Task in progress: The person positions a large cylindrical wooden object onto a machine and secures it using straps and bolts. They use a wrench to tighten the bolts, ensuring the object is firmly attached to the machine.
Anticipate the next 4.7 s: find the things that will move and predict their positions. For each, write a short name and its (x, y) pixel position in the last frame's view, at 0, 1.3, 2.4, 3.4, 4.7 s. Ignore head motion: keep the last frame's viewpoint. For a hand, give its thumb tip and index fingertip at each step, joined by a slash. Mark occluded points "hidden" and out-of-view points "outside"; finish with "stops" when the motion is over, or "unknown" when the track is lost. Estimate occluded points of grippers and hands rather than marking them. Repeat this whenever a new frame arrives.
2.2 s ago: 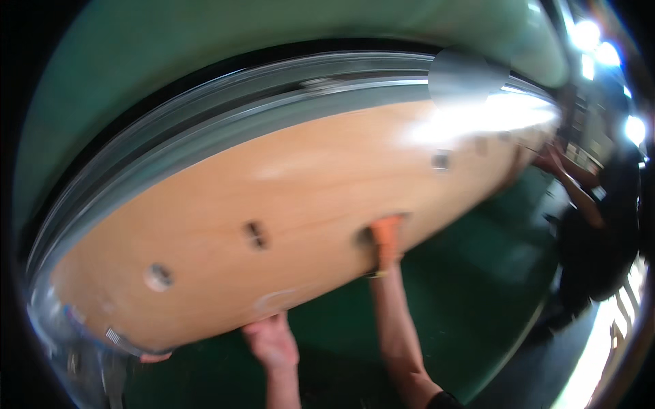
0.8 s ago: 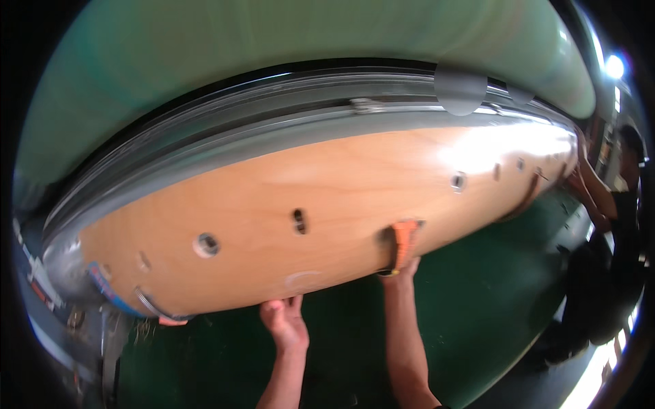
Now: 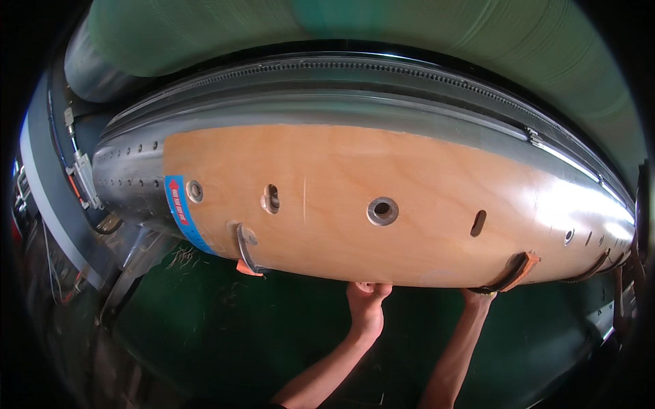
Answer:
curved wooden die board: (389, 204) (366, 256) (394, 176) (396, 198) (392, 204)
black socket bolt: hidden (402, 368) (258, 251) (193, 192) (189, 185)
left hand: (384, 287)/(380, 268) (376, 289)/(373, 276) (443, 305)/(412, 270) (447, 301)/(406, 264) (445, 301)/(400, 264)
right hand: (466, 264)/(511, 251) (391, 372)/(390, 361) (261, 286)/(248, 232) (206, 194)/(172, 180) (194, 198)/(175, 180)

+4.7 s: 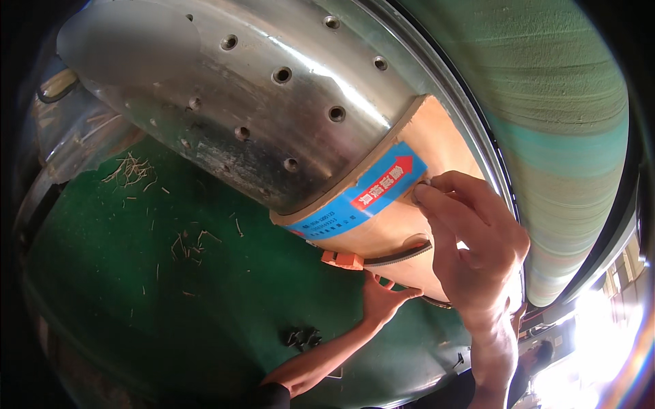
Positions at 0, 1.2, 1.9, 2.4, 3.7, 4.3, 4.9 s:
curved wooden die board: (399, 215) (389, 217) (387, 220) (386, 215) (409, 209) (374, 219) (375, 217)
right hand: (431, 208)/(437, 189) (410, 201)/(444, 205) (405, 188)/(439, 213) (420, 198)/(442, 198) (440, 198)/(472, 157) (419, 215)/(433, 191) (437, 227)/(436, 208)

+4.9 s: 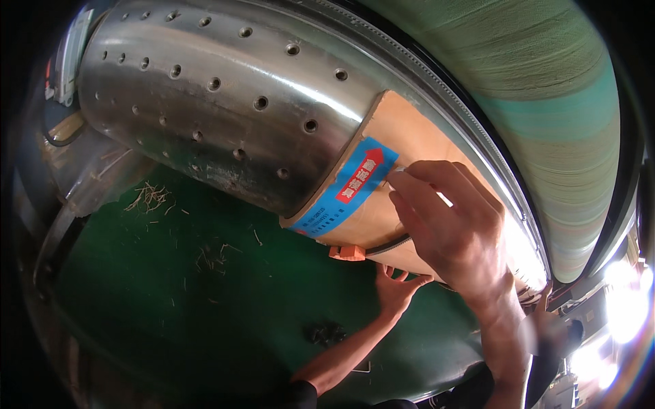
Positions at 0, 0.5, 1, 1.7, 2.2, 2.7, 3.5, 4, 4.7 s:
curved wooden die board: (381, 212) (383, 209) (394, 207) (407, 204) (389, 211) (392, 207) (391, 208) (395, 209) (390, 212)
black socket bolt: (397, 174) (396, 178) (405, 178) (420, 179) (391, 184) (408, 178) (414, 176) (416, 174) (411, 180)
right hand: (418, 210)/(411, 192) (410, 194)/(408, 178) (433, 213)/(414, 183) (430, 194)/(438, 164) (421, 214)/(424, 194) (398, 187)/(430, 203) (405, 187)/(430, 207) (409, 191)/(432, 198) (406, 197)/(432, 210)

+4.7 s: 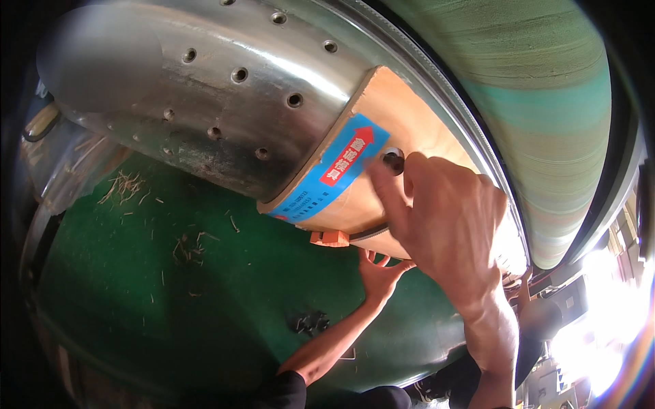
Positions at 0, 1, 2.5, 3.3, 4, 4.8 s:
curved wooden die board: (370, 194) (400, 185) (397, 215) (385, 206) (396, 190) (402, 193)
black socket bolt: (394, 162) (396, 115) (396, 115) (396, 115) (396, 115) (394, 172)
L-shaped hex wrench: (346, 358) (346, 358) (354, 343) (366, 331) (410, 325) (446, 259)
right hand: (394, 176)/(422, 190) (356, 365)/(356, 359) (350, 364)/(344, 357) (370, 356)/(363, 348) (405, 320)/(406, 314) (458, 254)/(477, 260)

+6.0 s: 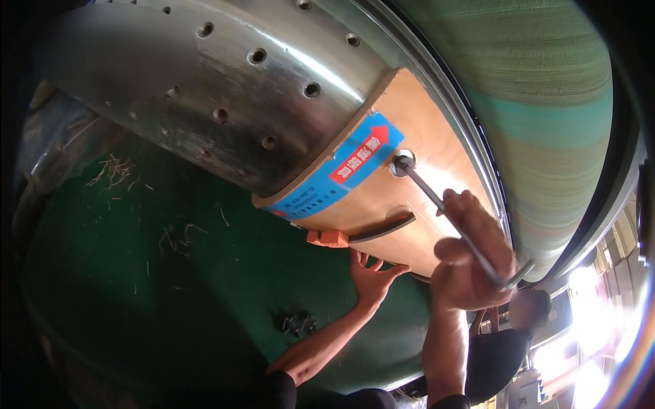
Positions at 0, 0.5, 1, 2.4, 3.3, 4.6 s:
L-shaped hex wrench: (458, 227) (437, 218) (445, 229) (455, 208) (446, 219) (451, 221)
right hand: (423, 255)/(460, 210) (427, 242)/(438, 214) (432, 226)/(460, 222) (450, 209)/(459, 199) (439, 232)/(449, 198) (434, 234)/(449, 191)

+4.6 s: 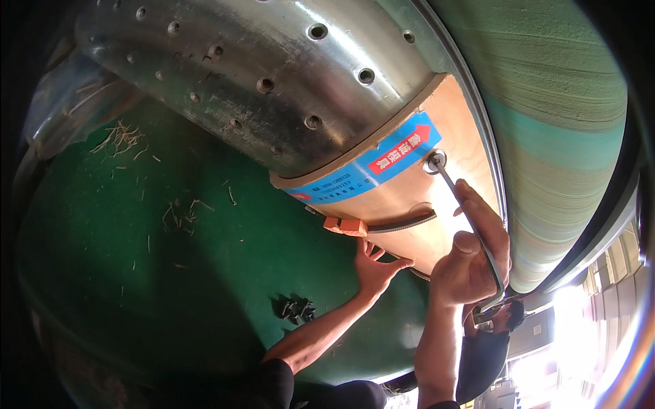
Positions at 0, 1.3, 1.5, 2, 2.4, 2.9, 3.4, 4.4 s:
L-shaped hex wrench: (475, 227) (474, 227) (473, 229) (485, 214) (474, 221) (489, 204) (485, 206) (465, 178)
right hand: (461, 237)/(474, 199) (478, 294)/(491, 243) (450, 312)/(490, 250) (472, 300)/(512, 256) (475, 288)/(521, 244) (516, 251)/(531, 271) (500, 232)/(500, 215) (482, 184)/(470, 167)

